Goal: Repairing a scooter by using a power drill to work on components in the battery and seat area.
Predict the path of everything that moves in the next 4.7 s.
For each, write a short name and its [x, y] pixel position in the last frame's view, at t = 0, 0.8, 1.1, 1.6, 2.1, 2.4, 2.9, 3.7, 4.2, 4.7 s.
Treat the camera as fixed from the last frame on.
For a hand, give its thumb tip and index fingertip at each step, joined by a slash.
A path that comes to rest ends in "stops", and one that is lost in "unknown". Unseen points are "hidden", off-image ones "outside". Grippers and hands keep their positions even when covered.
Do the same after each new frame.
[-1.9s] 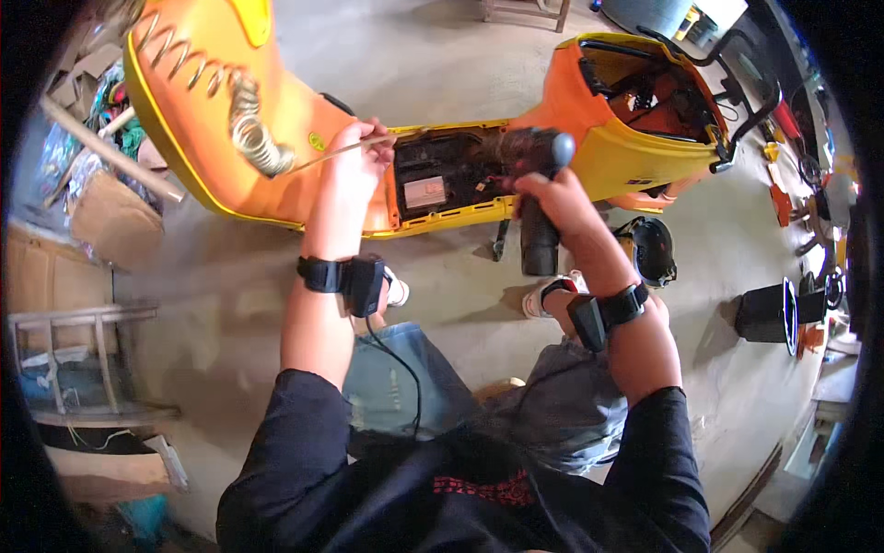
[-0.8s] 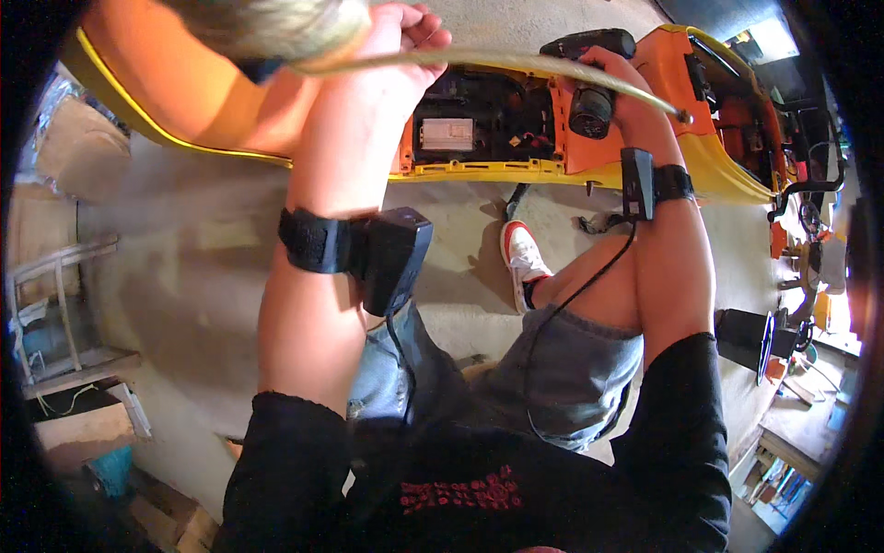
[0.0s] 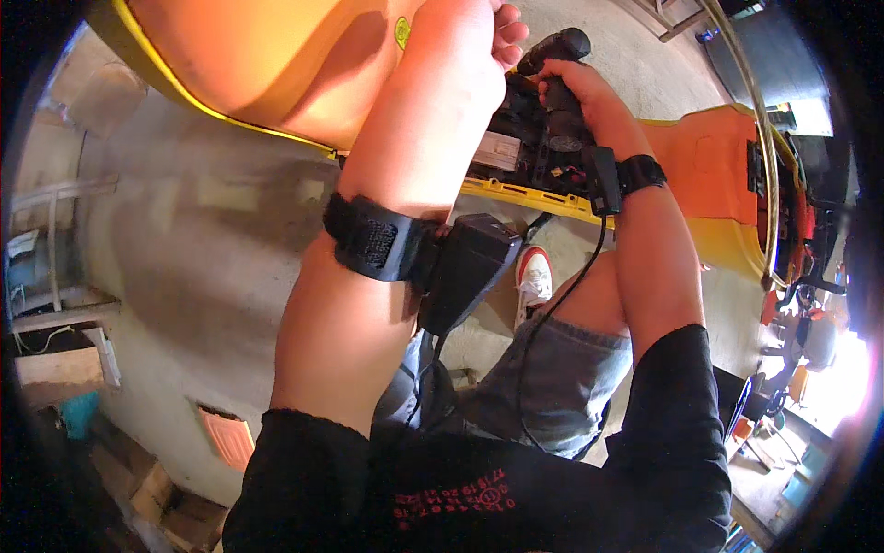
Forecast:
black cordless power drill: [561, 83] [554, 79] [550, 73] [553, 72] [546, 73] [551, 73] [556, 74] [590, 266] [519, 299] [575, 268]
left hand: [492, 6]/[495, 2] outside [483, 2]/outside [499, 8]/[500, 3] [494, 3]/outside outside outside [530, 45]/[534, 55] [476, 77]/[470, 75] [467, 45]/[457, 42]
right hand: [544, 69]/[537, 77] [531, 69]/[532, 74] [526, 56]/[526, 65] [543, 47]/[532, 50] [540, 49]/[530, 54] [541, 55]/[531, 56] [544, 62]/[535, 60] [578, 265]/[588, 225] [526, 319]/[520, 282] [543, 288]/[541, 281]

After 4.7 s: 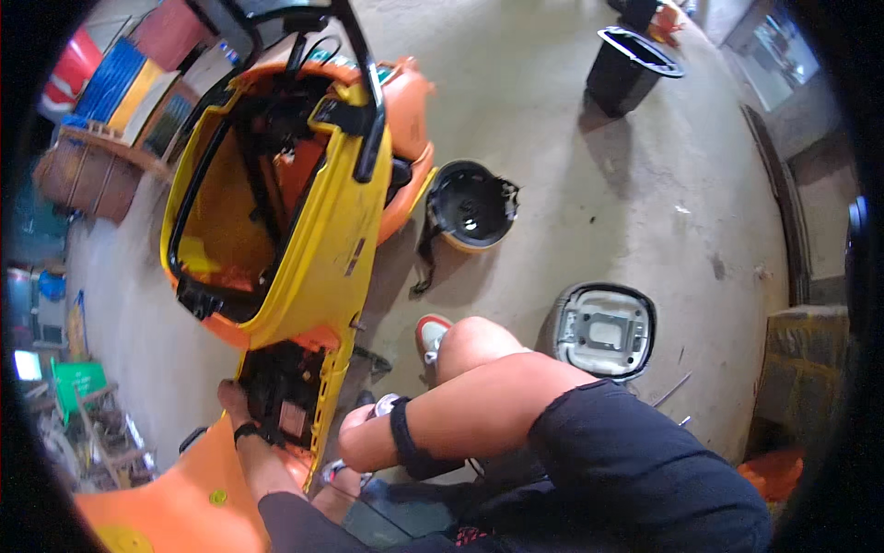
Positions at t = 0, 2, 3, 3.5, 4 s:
black cordless power drill: [376, 405] [397, 385] [373, 408] [381, 413] [382, 416]
left hand: [234, 379]/[233, 383] [254, 356]/[253, 363] [241, 375]/[247, 384] [242, 375]/[250, 386] [242, 369]/[254, 376]
right hand: [375, 454]/[373, 449] [428, 417]/[439, 409] [389, 447]/[354, 420] [398, 454]/[366, 430] [397, 455]/[383, 438]

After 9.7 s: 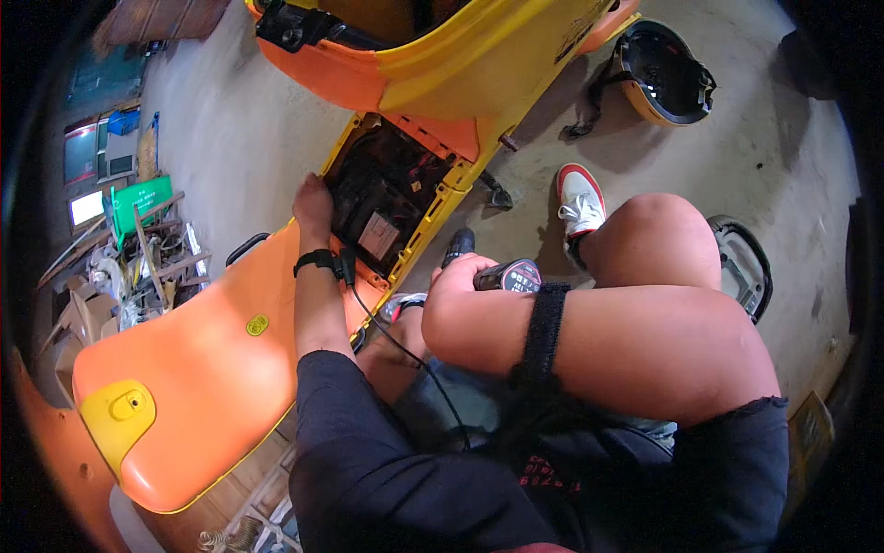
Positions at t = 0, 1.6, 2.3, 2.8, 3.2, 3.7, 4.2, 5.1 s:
left hand: [315, 182]/[311, 186] [326, 183]/[330, 187] [323, 175]/[321, 178] [324, 180]/[328, 183] [305, 182]/[302, 195] [327, 168]/[325, 174] [307, 184]/[305, 189] [315, 182]/[313, 185]

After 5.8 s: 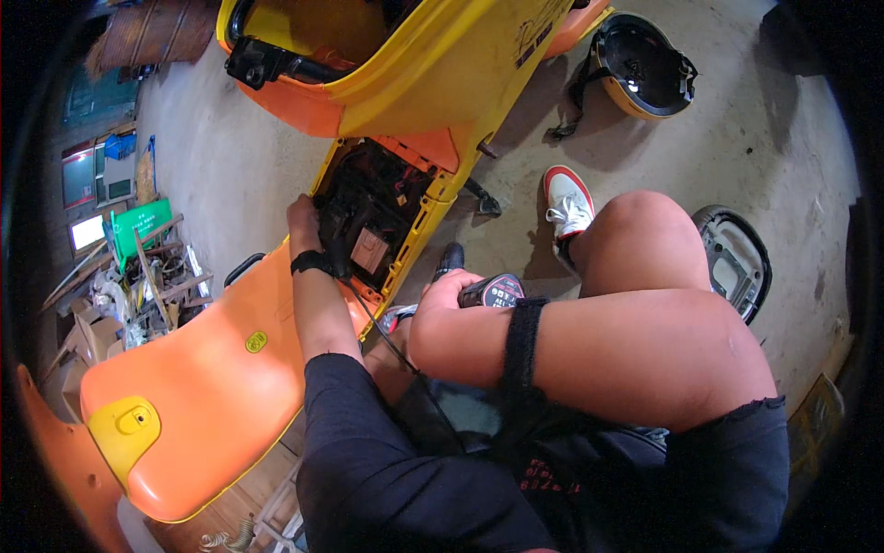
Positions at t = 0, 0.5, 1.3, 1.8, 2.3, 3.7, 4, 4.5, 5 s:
black cordless power drill: hidden hidden hidden hidden [465, 288] [475, 289] [475, 284] [516, 289] [500, 306]
left hand: [305, 197]/[314, 203] [289, 197]/[298, 208] [305, 194]/[299, 206] [300, 205]/[299, 203] [300, 207]/[299, 204] [295, 193]/[298, 198] [289, 188]/[295, 187] [549, 68]/[572, 82] [399, 177]/[437, 174]

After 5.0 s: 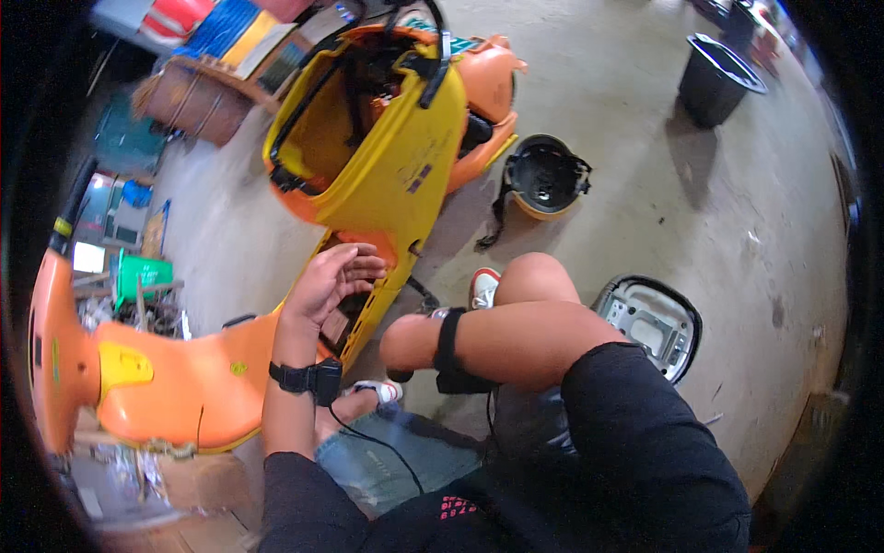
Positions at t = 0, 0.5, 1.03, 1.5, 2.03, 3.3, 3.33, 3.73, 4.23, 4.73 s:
black cordless power drill: [414, 346] [380, 291] [384, 252] [386, 248] [383, 247] [375, 255] [376, 254] [384, 249] [390, 250] [390, 255]
left hand: [348, 244]/[369, 247] [261, 305]/[270, 301] [277, 303]/[285, 298] [280, 299]/[286, 287] [275, 296]/[285, 292] [312, 283]/[324, 284] [315, 282]/[328, 284] [338, 270]/[352, 270] [393, 265]/[389, 259] [402, 252]/[402, 246]
right hand: [404, 368]/[403, 363] [385, 312]/[362, 295] [373, 262]/[379, 259] [377, 257]/[385, 258] [373, 259]/[381, 258] [365, 266]/[372, 266] [365, 266]/[372, 266] [367, 256]/[379, 259] [376, 263]/[385, 261] [373, 267]/[383, 263]

